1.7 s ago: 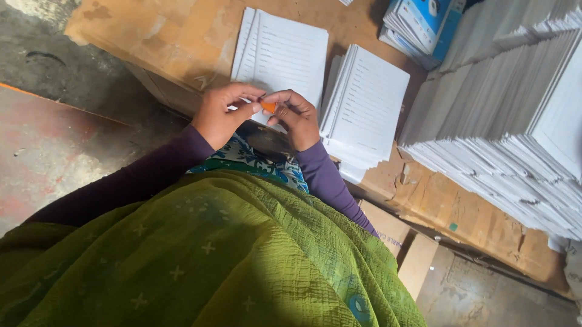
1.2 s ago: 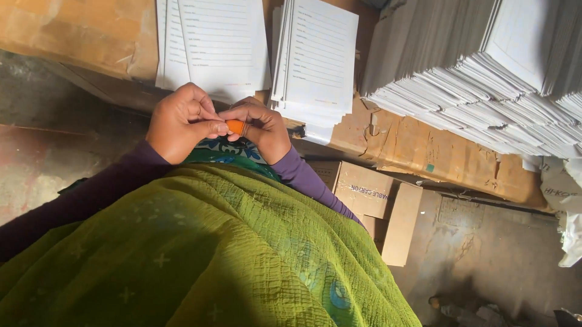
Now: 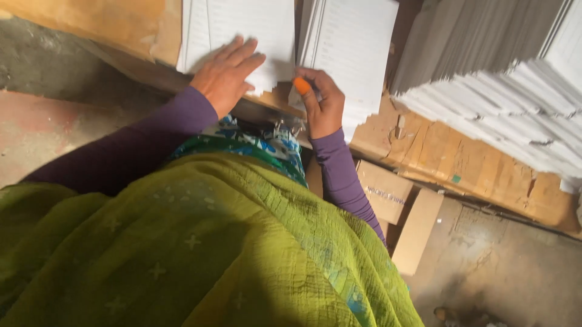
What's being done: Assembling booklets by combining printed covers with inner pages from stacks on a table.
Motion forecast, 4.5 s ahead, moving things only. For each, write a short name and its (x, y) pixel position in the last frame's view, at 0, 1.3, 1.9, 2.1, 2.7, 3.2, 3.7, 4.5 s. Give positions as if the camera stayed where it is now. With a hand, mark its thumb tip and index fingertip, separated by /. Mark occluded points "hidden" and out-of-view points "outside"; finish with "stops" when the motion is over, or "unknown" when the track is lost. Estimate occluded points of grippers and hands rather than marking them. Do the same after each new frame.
folded white inner page set: (250, 32) (250, 32) (250, 32) (250, 32) (250, 32) (250, 32) (250, 32) (203, 20)
left hand: (248, 85)/(260, 56) (206, 78)/(217, 59) (212, 77)/(220, 60) (212, 77)/(221, 60) (209, 77)/(219, 60) (229, 74)/(227, 49) (231, 74)/(228, 47) (198, 36)/(201, 41)
right hand: (298, 82)/(297, 71) (257, 88)/(254, 78) (263, 88)/(259, 80) (261, 87)/(259, 79) (260, 87)/(255, 79) (277, 66)/(260, 47) (273, 64)/(260, 47) (294, 31)/(296, 11)

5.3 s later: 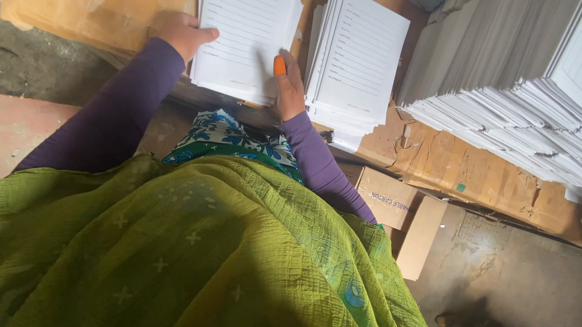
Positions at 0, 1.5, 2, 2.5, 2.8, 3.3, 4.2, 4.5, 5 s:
stack of white inner pages: (244, 44) (324, 55) stops
thick stack of white inner pages: (359, 64) (359, 64) (360, 83) (356, 86) (356, 76) (361, 67) (354, 76) (331, 66) (255, 28)
folded white inner page set: (244, 41) (317, 53) (317, 53) (317, 53) (317, 53) (317, 53) (317, 53) (317, 53) hidden
left hand: (217, 31)/(196, 27) (294, 61)/(302, 35) (319, 76)/(329, 55) (318, 69)/(318, 43) (331, 61)/(313, 49) (349, 66)/(306, 45) (351, 71)/(303, 45) (310, 48)/(312, 46) (231, 18)/(233, 10)
right hand: (279, 61)/(283, 48) (382, 107)/(376, 93) (382, 85)/(387, 80) (391, 70)/(397, 67) (409, 97)/(407, 81) (383, 95)/(394, 76) (436, 116)/(408, 90) (429, 120)/(395, 100) (396, 112)/(366, 102)

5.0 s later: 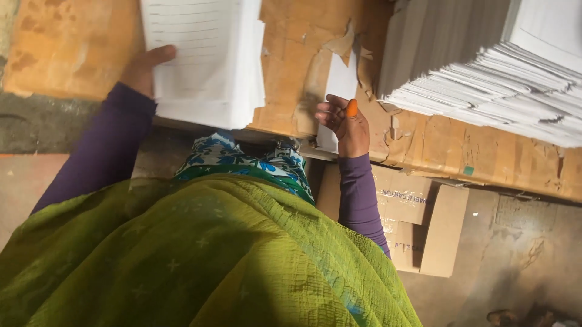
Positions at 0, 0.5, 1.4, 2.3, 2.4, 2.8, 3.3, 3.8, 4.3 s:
stack of white inner pages: (234, 68) (234, 68) (187, 58) (220, 66) stops
thick stack of white inner pages: (205, 55) (235, 60) (322, 77) (317, 81) stops
folded white inner page set: hidden hidden (200, 60) (207, 64) (199, 62) (190, 66) (192, 50) (201, 56) (203, 66)
left hand: (175, 52)/(181, 43) (216, 67)/(207, 37) (180, 76)/(158, 62) (177, 72)/(176, 53) (169, 76)/(169, 55) (166, 86)/(161, 65) (171, 90)/(171, 67) (179, 89)/(168, 63) (190, 81)/(164, 54)
right hand: (354, 105)/(328, 100) (337, 98)/(313, 84) (337, 101)/(380, 79) (240, 106)/(227, 83) (232, 98)/(239, 67) (228, 103)/(245, 74) (197, 134)/(164, 119) (199, 131)/(187, 104) (345, 118)/(344, 97)

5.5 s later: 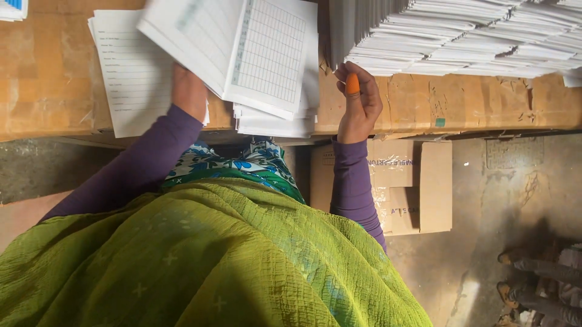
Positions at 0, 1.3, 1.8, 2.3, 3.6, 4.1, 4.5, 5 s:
folded white inner page set: (235, 45) (260, 57) stops
left hand: (254, 83)/(246, 63) (95, 91)/(86, 69) (97, 93)/(94, 76) (101, 87)/(100, 70) (53, 140)/outside (7, 131)/outside (6, 130)/outside (7, 131)/outside
right hand: (351, 79)/(348, 66) outside outside outside (35, 110)/(30, 100) outside/(6, 105) (5, 108)/(7, 105) (22, 111)/(20, 103)

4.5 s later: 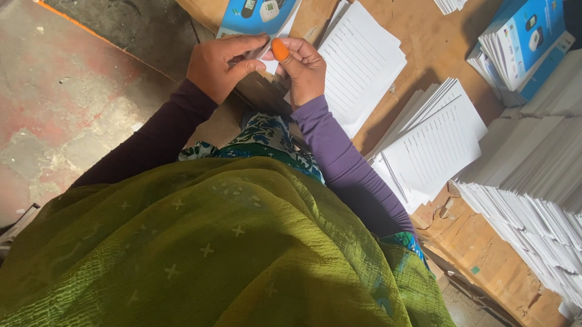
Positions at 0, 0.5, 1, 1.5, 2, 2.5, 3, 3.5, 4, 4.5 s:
folded white inner page set: (356, 65) (356, 65) (356, 65) (358, 86) (352, 55) (234, 8) stops
bunch of blue printed covers: (259, 16) (262, 21) (261, 26) (262, 23) (256, 22) (267, 35) (285, 11) (284, 16) (282, 21) (277, 24)
left hand: (262, 64)/(264, 38) (263, 65)/(264, 42) outside/(168, 17) outside/(96, 14) outside/(70, 16) (218, 23)/outside (248, 52)/(261, 29) (250, 63)/(266, 33) (273, 83)/(270, 35) (275, 51)/(269, 54)
right hand: (275, 47)/(275, 44) (275, 53)/(277, 45) (296, 62)/(298, 65) (360, 101)/(403, 99) (369, 66)/(405, 52) (333, 30)/(328, 13) (294, 51)/(285, 44) (290, 43)/(281, 35) (283, 51)/(280, 45) (284, 49)/(275, 49)

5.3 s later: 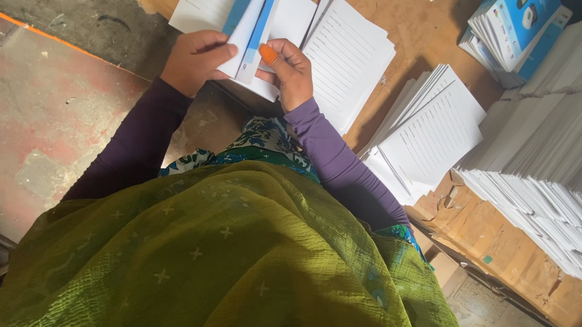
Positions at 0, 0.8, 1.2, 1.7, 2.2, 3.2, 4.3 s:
bunch of blue printed covers: (253, 29) (229, 21) (231, 16) (235, 16) (235, 23) (219, 29) (231, 18)
folded white inner page set: (347, 64) (344, 76) (359, 79) (321, 49) (287, 46) hidden hidden
folded white inner page set: hidden hidden (335, 59) (335, 59) (335, 59) (346, 79) hidden
left hand: (236, 52)/(238, 49) (152, 12)/(160, 19) (126, 1)/(136, 23) (145, 10)/(148, 31) (163, 17)/(163, 25) (140, 8)/(153, 16) (231, 61)/(235, 34)
right hand: (267, 50)/(263, 51) (351, 86)/(392, 81) (372, 92)/(399, 87) (336, 63)/(361, 52) (288, 20)/(303, 14) (348, 85)/(393, 80) (272, 19)/(267, 12)

